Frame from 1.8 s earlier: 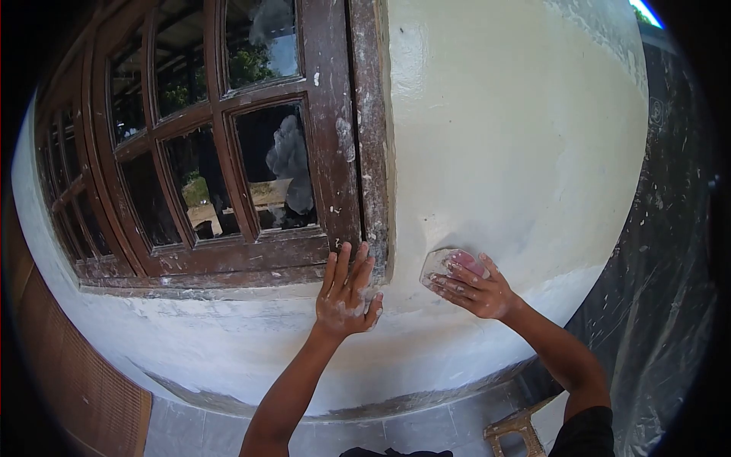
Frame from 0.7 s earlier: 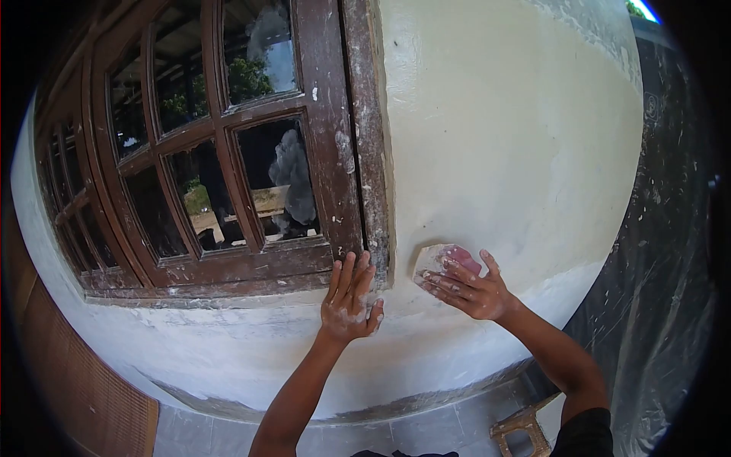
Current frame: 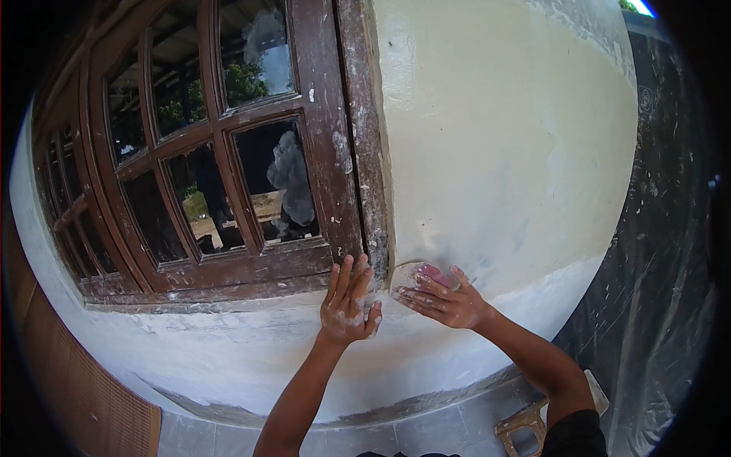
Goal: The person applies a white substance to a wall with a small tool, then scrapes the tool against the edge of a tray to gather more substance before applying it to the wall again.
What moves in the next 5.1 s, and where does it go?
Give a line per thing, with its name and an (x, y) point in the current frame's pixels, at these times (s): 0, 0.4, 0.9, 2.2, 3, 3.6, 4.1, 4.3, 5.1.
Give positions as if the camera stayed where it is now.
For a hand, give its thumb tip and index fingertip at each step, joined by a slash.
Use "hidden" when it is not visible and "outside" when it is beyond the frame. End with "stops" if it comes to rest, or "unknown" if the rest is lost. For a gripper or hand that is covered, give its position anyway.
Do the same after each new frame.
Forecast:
small pink plaster-covered scraper: (418, 282) (439, 282) (468, 280) (423, 312) (423, 290) (409, 314) (411, 311) (387, 335) (430, 282)
left hand: (376, 301)/(366, 268) (376, 298)/(369, 267) (374, 297)/(372, 267) (369, 302)/(371, 270) (368, 304)/(372, 275) stops
right hand: (425, 307)/(410, 303) (438, 308)/(425, 304) (467, 300)/(457, 299) (412, 332)/(412, 309) (409, 308)/(411, 285) (394, 328)/(396, 310) (402, 323)/(408, 301) (379, 354)/(378, 334) (411, 305)/(418, 283)

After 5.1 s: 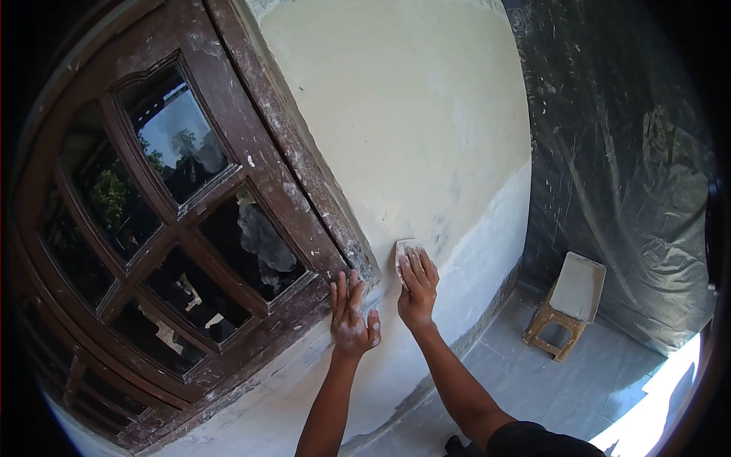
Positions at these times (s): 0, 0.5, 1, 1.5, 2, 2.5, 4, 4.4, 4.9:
small pink plaster-covered scraper: (408, 258) (429, 255) (407, 296) (405, 311) (391, 334) (475, 320) (602, 319) (598, 317) (594, 314)
right hand: (404, 283)/(400, 264) (427, 272)/(427, 250) (409, 314)/(402, 298) (405, 329)/(398, 316) (387, 352)/(379, 338) (482, 324)/(477, 312) (604, 322)/(604, 318) (600, 320)/(601, 315) (592, 320)/(595, 310)

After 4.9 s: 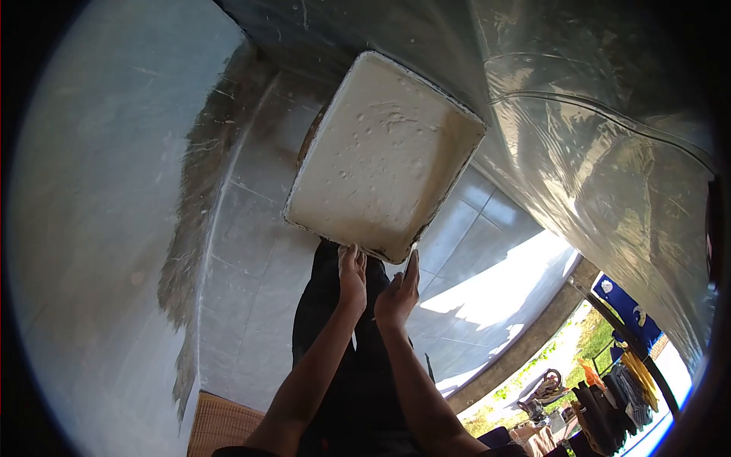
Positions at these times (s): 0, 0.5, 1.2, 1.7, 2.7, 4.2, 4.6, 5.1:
small pink plaster-covered scraper: (411, 262) (405, 256) (407, 256) (408, 276) (436, 247) (403, 246) (419, 250) (436, 244)
right hand: (399, 277)/(417, 252) (389, 262)/(418, 244) (397, 261)/(415, 244) (408, 286)/(408, 275) (444, 244)/(438, 239) (415, 257)/(402, 253) (416, 272)/(413, 261) (445, 254)/(443, 235)

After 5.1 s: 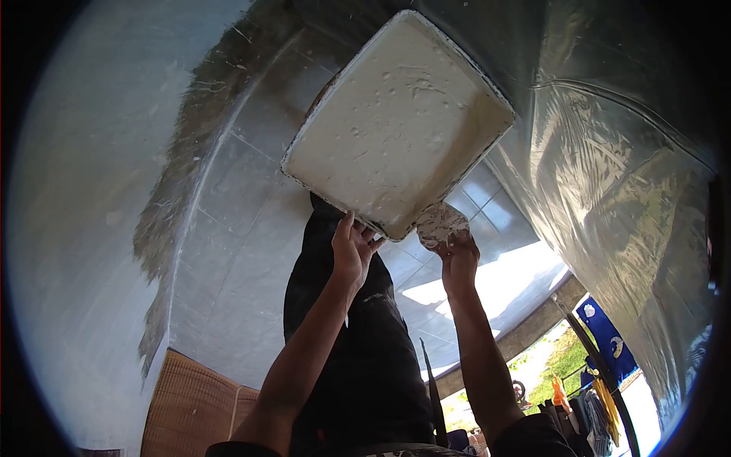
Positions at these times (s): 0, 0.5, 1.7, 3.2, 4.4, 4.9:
small pink plaster-covered scraper: (441, 227) (439, 206) (408, 227) (422, 205) (442, 193) (417, 176)
right hand: (449, 240)/(449, 220) (451, 219)/(448, 200) (413, 243)/(405, 245) (441, 214)/(425, 218) (452, 193)/(438, 196) (425, 168)/(414, 166)

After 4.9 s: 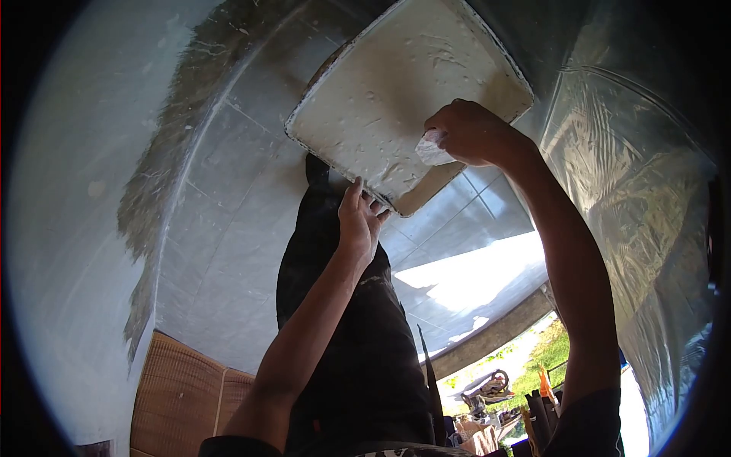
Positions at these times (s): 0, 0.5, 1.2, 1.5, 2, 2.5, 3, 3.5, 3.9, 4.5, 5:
small pink plaster-covered scraper: (435, 147) (466, 180) (477, 185) (460, 177) (458, 203) outside hidden hidden hidden hidden hidden
left hand: (357, 177)/(370, 171) (358, 177)/(372, 172) (357, 177)/(372, 172) (359, 178)/(373, 173) (350, 194)/(341, 186) unknown
right hand: (445, 139)/(431, 137) (479, 187)/(477, 165) (487, 205)/(491, 183) (469, 190)/(461, 170) (470, 217)/(463, 196) unknown

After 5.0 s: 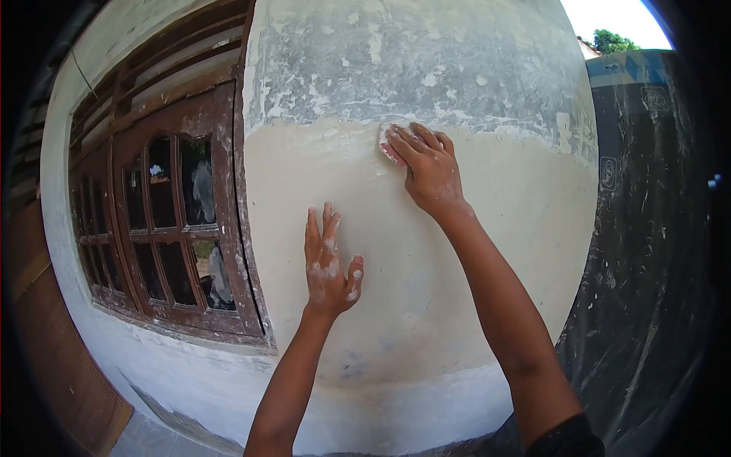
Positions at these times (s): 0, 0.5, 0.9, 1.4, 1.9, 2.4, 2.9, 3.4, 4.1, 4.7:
small pink plaster-covered scraper: (395, 143) (424, 299) (402, 297) (388, 261) (399, 260) (405, 240) (414, 344) (405, 167) (433, 177) (413, 400)
left hand: (358, 254)/(335, 214) (354, 264)/(335, 224) (351, 271)/(333, 234) (338, 273)/(318, 235) (331, 281)/(313, 239) (332, 286)/(317, 245) (355, 287)/(336, 249) (366, 294)/(344, 257) (388, 300)/(368, 263) (377, 310)/(357, 274)
right hand: (414, 160)/(394, 135) (426, 318)/(414, 302) (404, 316)/(392, 298) (392, 283)/(379, 261) (393, 288)/(387, 260) (415, 265)/(400, 234) (415, 363)/(403, 347) (421, 194)/(402, 169) (452, 199)/(432, 171) (419, 406)/(407, 398)

